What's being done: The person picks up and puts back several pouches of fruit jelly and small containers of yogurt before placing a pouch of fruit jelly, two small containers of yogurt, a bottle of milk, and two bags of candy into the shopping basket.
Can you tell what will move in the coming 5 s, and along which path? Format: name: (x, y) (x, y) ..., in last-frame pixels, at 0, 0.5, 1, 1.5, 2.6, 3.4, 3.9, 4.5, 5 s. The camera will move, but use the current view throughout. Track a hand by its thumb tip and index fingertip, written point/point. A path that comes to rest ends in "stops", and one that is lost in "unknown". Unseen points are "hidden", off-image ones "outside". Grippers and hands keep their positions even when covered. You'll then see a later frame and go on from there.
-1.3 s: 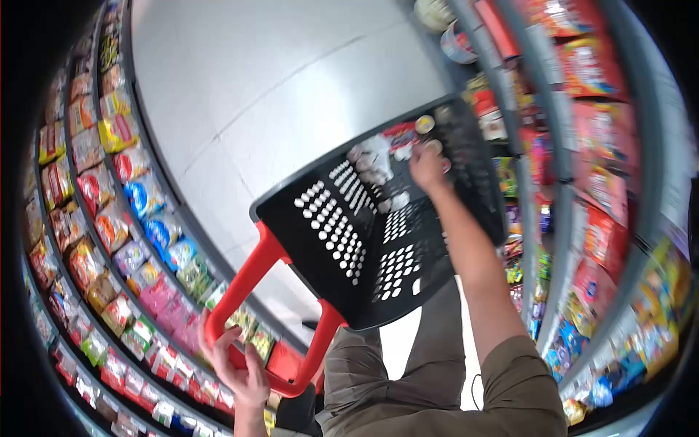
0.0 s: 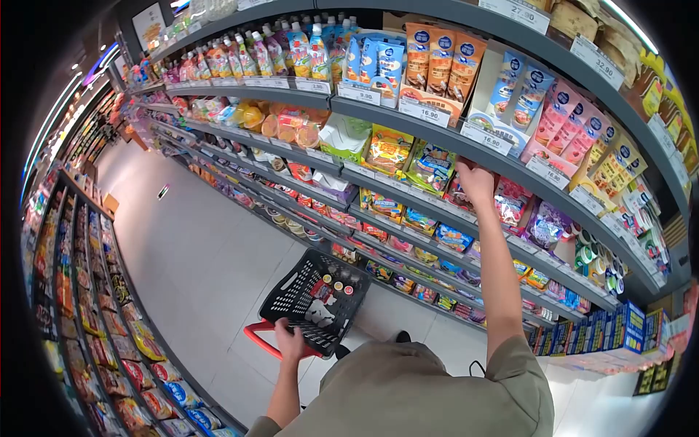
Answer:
green candy bag: (433, 168) (429, 167) (433, 181) (360, 283) (334, 300) (294, 292) (269, 309) (303, 278) (297, 269)
left hand: (296, 328)/(285, 320) (317, 342)/(310, 335) (333, 314)/(332, 312) (351, 313)/(359, 297) (337, 287)/(354, 302) (330, 305)/(340, 319) (285, 319)/(283, 319) (256, 327)/(254, 320) (254, 324)/(238, 326)
right hand: (457, 160)/(465, 159) (445, 158)/(452, 161) (461, 174)/(453, 174) (393, 261)/(384, 262) (373, 259)/(364, 257) (341, 277)/(339, 279) (317, 307)/(323, 309) (326, 286)/(325, 288) (321, 280)/(319, 279)

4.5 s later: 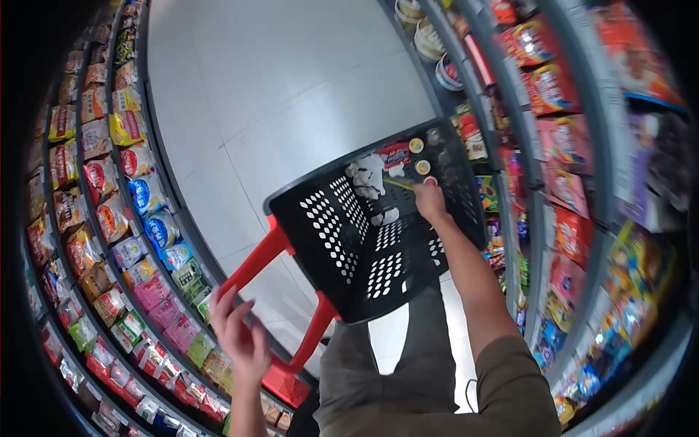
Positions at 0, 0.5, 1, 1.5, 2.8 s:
green candy bag: (401, 184) (398, 147) (411, 303) stops
black shopping basket with red handle: (377, 219) (377, 219) (387, 217) (360, 175) (319, 70)
left hand: (252, 322)/(250, 306) (248, 313)/(209, 296) (245, 306)/(250, 328) (187, 232)/(196, 254) (146, 95)/(149, 110)
right hand: (419, 191)/(414, 190) (415, 166)/(414, 160) (477, 313)/(475, 308) (436, 374)/(436, 371) (426, 332)/(420, 325)

